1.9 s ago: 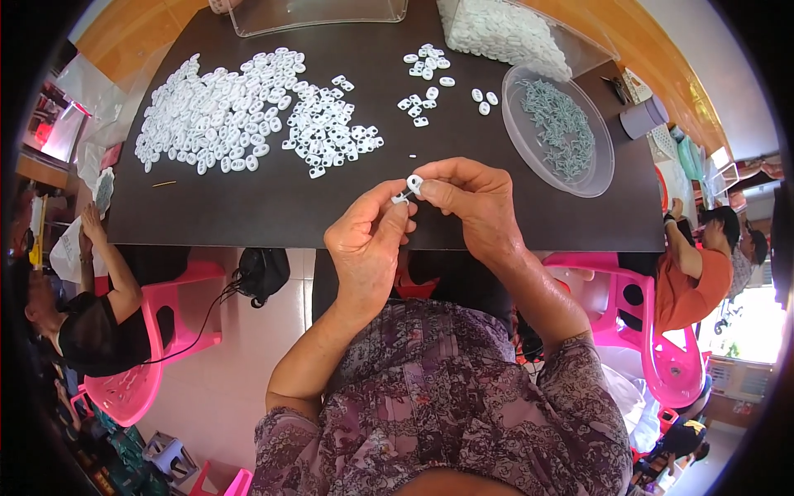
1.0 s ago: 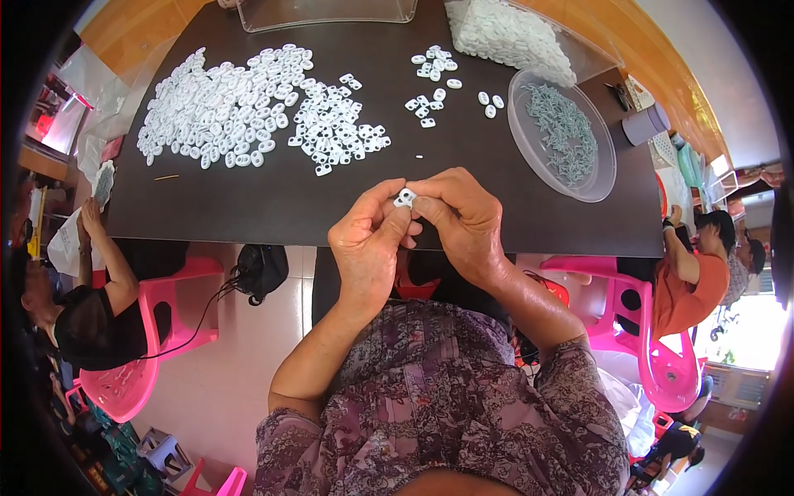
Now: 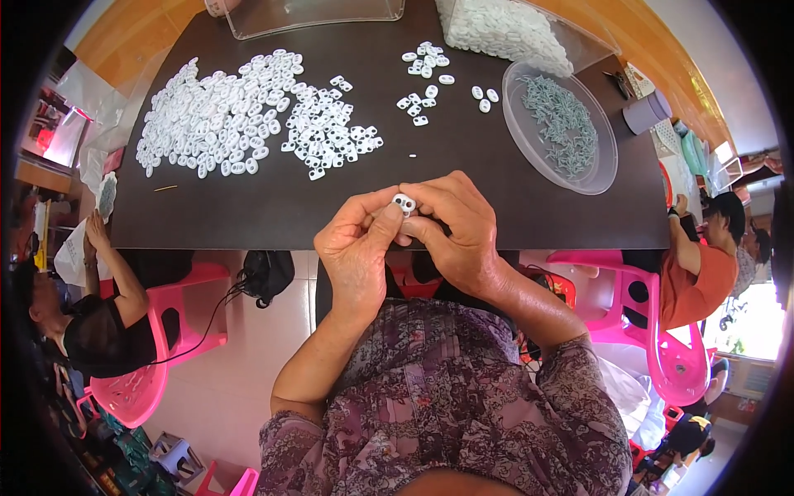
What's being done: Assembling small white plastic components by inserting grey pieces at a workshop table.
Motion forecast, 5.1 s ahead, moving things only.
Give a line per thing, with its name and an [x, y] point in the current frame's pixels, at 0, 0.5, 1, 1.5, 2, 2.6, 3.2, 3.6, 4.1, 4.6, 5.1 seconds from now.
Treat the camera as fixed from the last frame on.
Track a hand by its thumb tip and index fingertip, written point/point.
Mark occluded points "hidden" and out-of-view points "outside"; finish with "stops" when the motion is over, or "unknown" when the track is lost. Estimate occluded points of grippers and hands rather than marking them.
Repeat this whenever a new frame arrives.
white oval two-hole shell: [403, 202] [402, 205] [395, 210] [394, 221] [396, 217] hidden hidden hidden hidden hidden hidden
white rectangular two-hole insert: [406, 212] [403, 217] [396, 220] [394, 230] hidden hidden hidden hidden hidden hidden hidden
white oval two-hole shell: [484, 105] [484, 105] [484, 105] [484, 105] [484, 105] [484, 105] [484, 105] [484, 105] [483, 112] [448, 125] [448, 125]
left hand: [394, 206]/[397, 190] [391, 213]/[392, 188] [379, 218]/[386, 201] [376, 228]/[382, 212] [375, 221]/[383, 217] [454, 121]/[462, 97] [443, 91]/[445, 76] [469, 100]/[452, 64] [467, 118]/[477, 103] [393, 97]/[400, 90] [410, 125]/[412, 124]
right hand: [416, 217]/[410, 192] [415, 218]/[411, 195] [402, 222]/[400, 196] [393, 232]/[401, 207] [396, 223]/[400, 205] [535, 37]/[536, 30] outside outside outside outside [519, 31]/[519, 26]

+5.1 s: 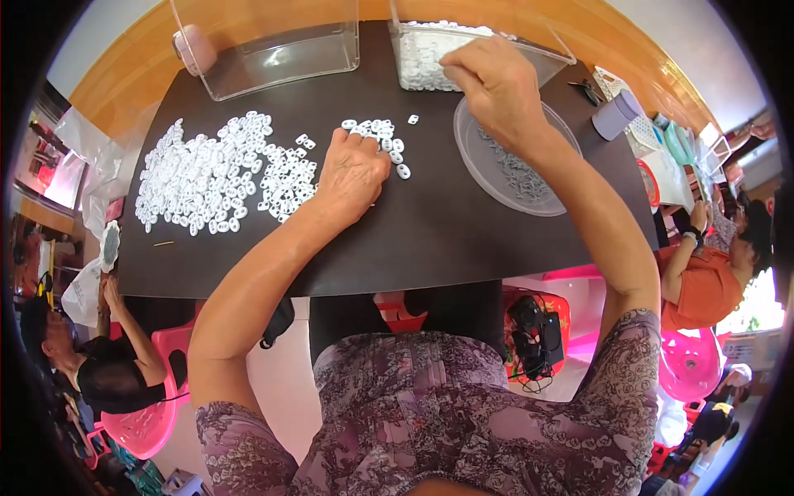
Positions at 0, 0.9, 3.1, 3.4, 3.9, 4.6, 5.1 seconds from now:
white rectangular two-hole insert: hidden [396, 218] [384, 237] [381, 246] [375, 248] [370, 250] [368, 250]
small grey spring: hidden hidden [402, 225] [386, 240] [381, 243] [375, 247] [369, 248]
left hand: [372, 172]/[373, 171] [391, 216]/[392, 208] [376, 237]/[381, 229] [373, 245]/[379, 237] [369, 246]/[375, 241] [364, 249]/[368, 244] [368, 252]/[368, 250]
right hand: [454, 67]/[454, 62] [406, 221]/[406, 218] [416, 224]/[408, 214] [397, 242]/[392, 227] [391, 245]/[386, 230] [384, 249]/[380, 234] [377, 252]/[373, 241]

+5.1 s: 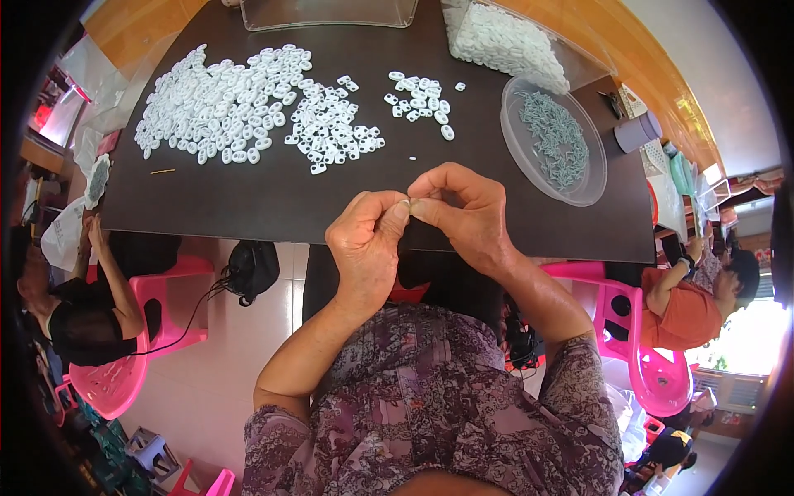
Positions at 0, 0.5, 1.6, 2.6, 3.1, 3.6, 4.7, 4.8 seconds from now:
white oval two-hole shell: [447, 131] [447, 131] [426, 162] [407, 174] [400, 175] [398, 175] [391, 184] [391, 184]
white rectangular two-hole insert: [407, 203] [398, 189] [397, 185] [386, 188] [390, 193] stops
small grey spring: [409, 202] hidden [404, 181] [394, 182] [394, 186] [393, 187] hidden hidden
left hand: [408, 205]/[405, 204] [398, 189]/[399, 189] [388, 184]/[392, 176] [380, 186]/[382, 174] [388, 192]/[388, 182] [387, 195]/[387, 184] [384, 191]/[383, 169] [383, 190]/[383, 171]
right hand: [417, 207]/[415, 194] [415, 189]/[415, 178] [432, 167]/[430, 150] [415, 176]/[403, 164] [411, 175]/[399, 164] [412, 175]/[401, 166] [401, 200]/[393, 175] [400, 199]/[393, 173]

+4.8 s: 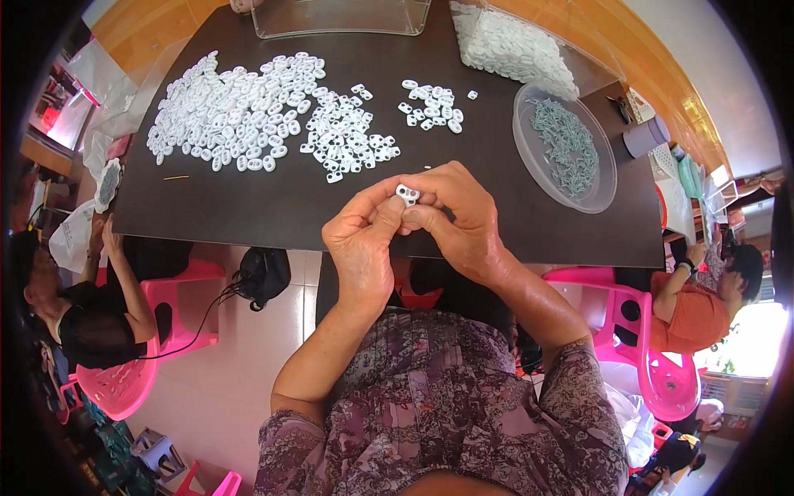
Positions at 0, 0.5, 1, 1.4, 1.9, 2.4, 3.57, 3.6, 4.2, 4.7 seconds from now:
white oval two-hole shell: [407, 192] [409, 194] [411, 199] [409, 199] [408, 208] [402, 201] [418, 199] [421, 193] hidden hidden
white rectangular two-hole insert: [473, 94] [473, 94] [473, 94] [473, 94] [473, 94] [473, 94] [473, 94] [473, 94] [473, 94] [472, 114]
left hand: [399, 199]/[399, 180] [395, 194]/[398, 180] [403, 205]/[406, 186] [399, 205]/[398, 187] [392, 212]/[396, 199] [383, 207]/[391, 199] [400, 203]/[404, 191] [401, 198]/[406, 186] [448, 96]/[454, 92] [470, 98]/[476, 98]
right hand: [416, 207]/[408, 181] [413, 207]/[415, 179] [413, 216]/[416, 191] [407, 213]/[416, 189] [408, 213]/[414, 195] [404, 207]/[410, 190] [421, 202]/[427, 190] [429, 195]/[434, 185] [548, 25]/[549, 15] [543, 88]/[542, 82]

